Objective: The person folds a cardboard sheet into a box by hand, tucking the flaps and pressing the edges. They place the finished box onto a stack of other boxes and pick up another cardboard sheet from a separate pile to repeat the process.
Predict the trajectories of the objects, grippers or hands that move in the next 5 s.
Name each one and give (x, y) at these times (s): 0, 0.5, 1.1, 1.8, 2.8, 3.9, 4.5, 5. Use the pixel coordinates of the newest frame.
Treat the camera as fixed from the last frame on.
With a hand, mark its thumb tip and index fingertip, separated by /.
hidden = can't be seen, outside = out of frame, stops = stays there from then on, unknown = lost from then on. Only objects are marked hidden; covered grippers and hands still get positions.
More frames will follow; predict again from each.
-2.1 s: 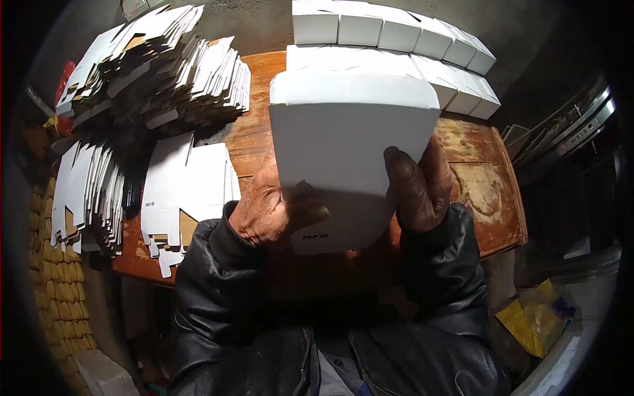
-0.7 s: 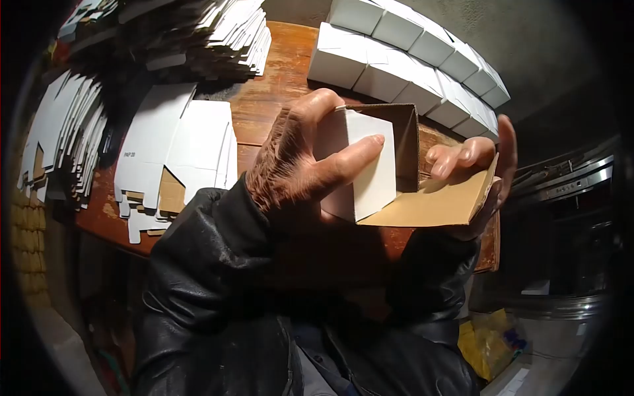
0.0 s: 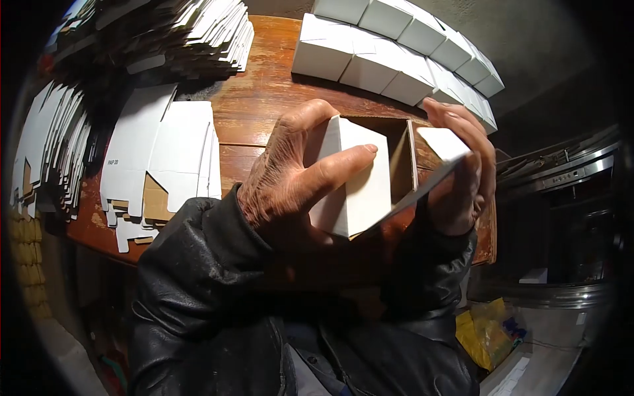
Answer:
white cardboard box: (369, 178) (363, 173) (359, 177) (356, 158) (308, 119) (321, 140) (331, 134) (322, 159)
left hand: (352, 216)/(375, 153) (360, 244)/(363, 110) (362, 248)/(362, 107) (354, 219)/(329, 98) (318, 128)/(239, 49) (314, 118)/(272, 65) (296, 102)/(274, 56) (322, 139)/(317, 109)
right hand: (476, 161)/(447, 118) (422, 126)/(395, 125) (402, 135)/(386, 127) (410, 128)/(400, 124) (379, 144)/(367, 125) (410, 122)/(340, 117) (422, 143)/(395, 99) (371, 160)/(376, 114)

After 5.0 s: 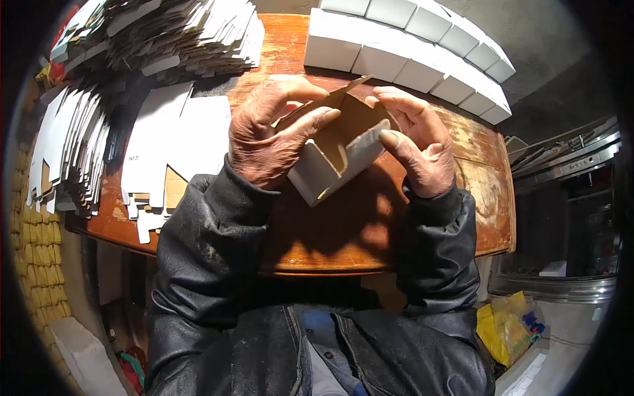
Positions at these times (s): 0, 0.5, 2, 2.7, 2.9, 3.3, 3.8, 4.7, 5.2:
white cardboard box: (335, 141) (337, 146) (352, 163) (355, 165) (352, 158) (344, 158) (340, 154) (339, 168) (339, 177)
left hand: (334, 121)/(327, 93) (314, 121)/(332, 93) (346, 148)/(358, 146) (343, 207)/(344, 170) (345, 228)/(344, 178) (333, 223)/(308, 171) (319, 210)/(334, 169) (319, 184)/(344, 145) (331, 182)/(331, 130)
right hand: (382, 139)/(385, 97) (394, 168)/(395, 144) (386, 191)/(392, 161) (383, 196)/(402, 153) (382, 202)/(393, 140) (376, 193)/(391, 132) (374, 198)/(383, 135) (374, 171)/(370, 157) (378, 229)/(363, 178)

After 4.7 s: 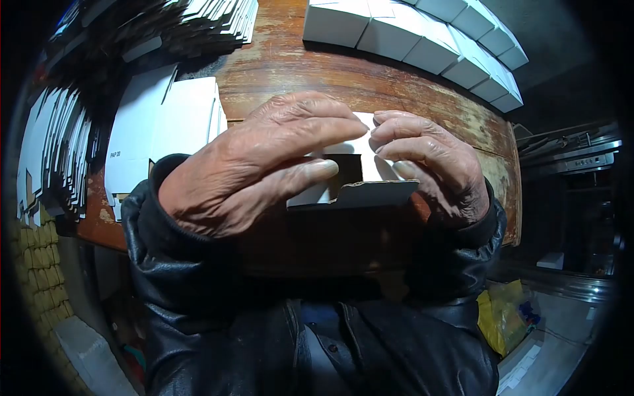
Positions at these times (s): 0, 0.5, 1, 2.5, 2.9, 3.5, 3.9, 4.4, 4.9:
white cardboard box: (352, 166) (351, 177) (348, 163) (336, 166) (333, 170) (326, 174) (330, 169) (341, 140) (351, 145)
left hand: (329, 192)/(358, 138) (339, 181)/(338, 115) (341, 157)/(326, 105) (318, 124)/(313, 109) (306, 131)/(307, 113) (310, 121)/(304, 120) (307, 137)/(317, 108) (352, 161)/(330, 91) (342, 217)/(342, 82)
right hand: (392, 169)/(387, 152) (397, 243)/(383, 182) (380, 194)/(384, 144) (344, 230)/(349, 151) (341, 233)/(348, 162) (341, 236)/(345, 173) (344, 215)/(352, 154) (349, 199)/(367, 147) (359, 184)/(363, 119)

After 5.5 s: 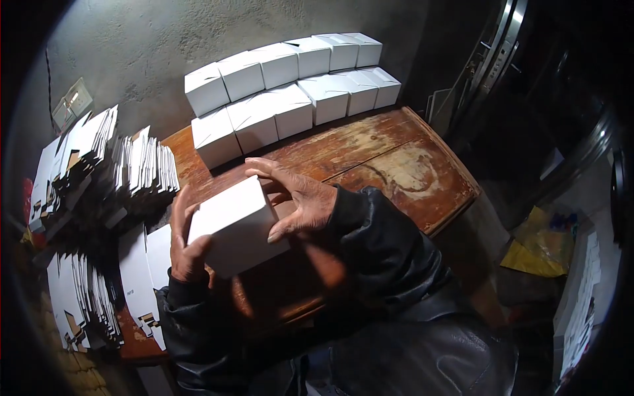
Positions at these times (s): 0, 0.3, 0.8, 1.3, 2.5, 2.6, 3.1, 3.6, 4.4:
white cardboard box: (236, 226) (223, 223) (231, 210) (236, 206) (269, 120) (290, 86) (294, 80) stops
left hand: (208, 237)/(185, 185) (183, 236)/(178, 186) (243, 271)/(164, 185) (226, 232)/(183, 188) (224, 221)/(214, 203) (227, 223)/(218, 205) (238, 229)/(228, 213) (254, 244)/(244, 230) (260, 250)/(252, 234)
right hand: (272, 245)/(248, 161) (260, 245)/(245, 164) (268, 255)/(250, 158) (268, 245)/(249, 162) (275, 158)/(313, 89) (292, 115)/(335, 68) (300, 94)/(329, 68) (221, 139)/(218, 122) (195, 161)/(196, 161)

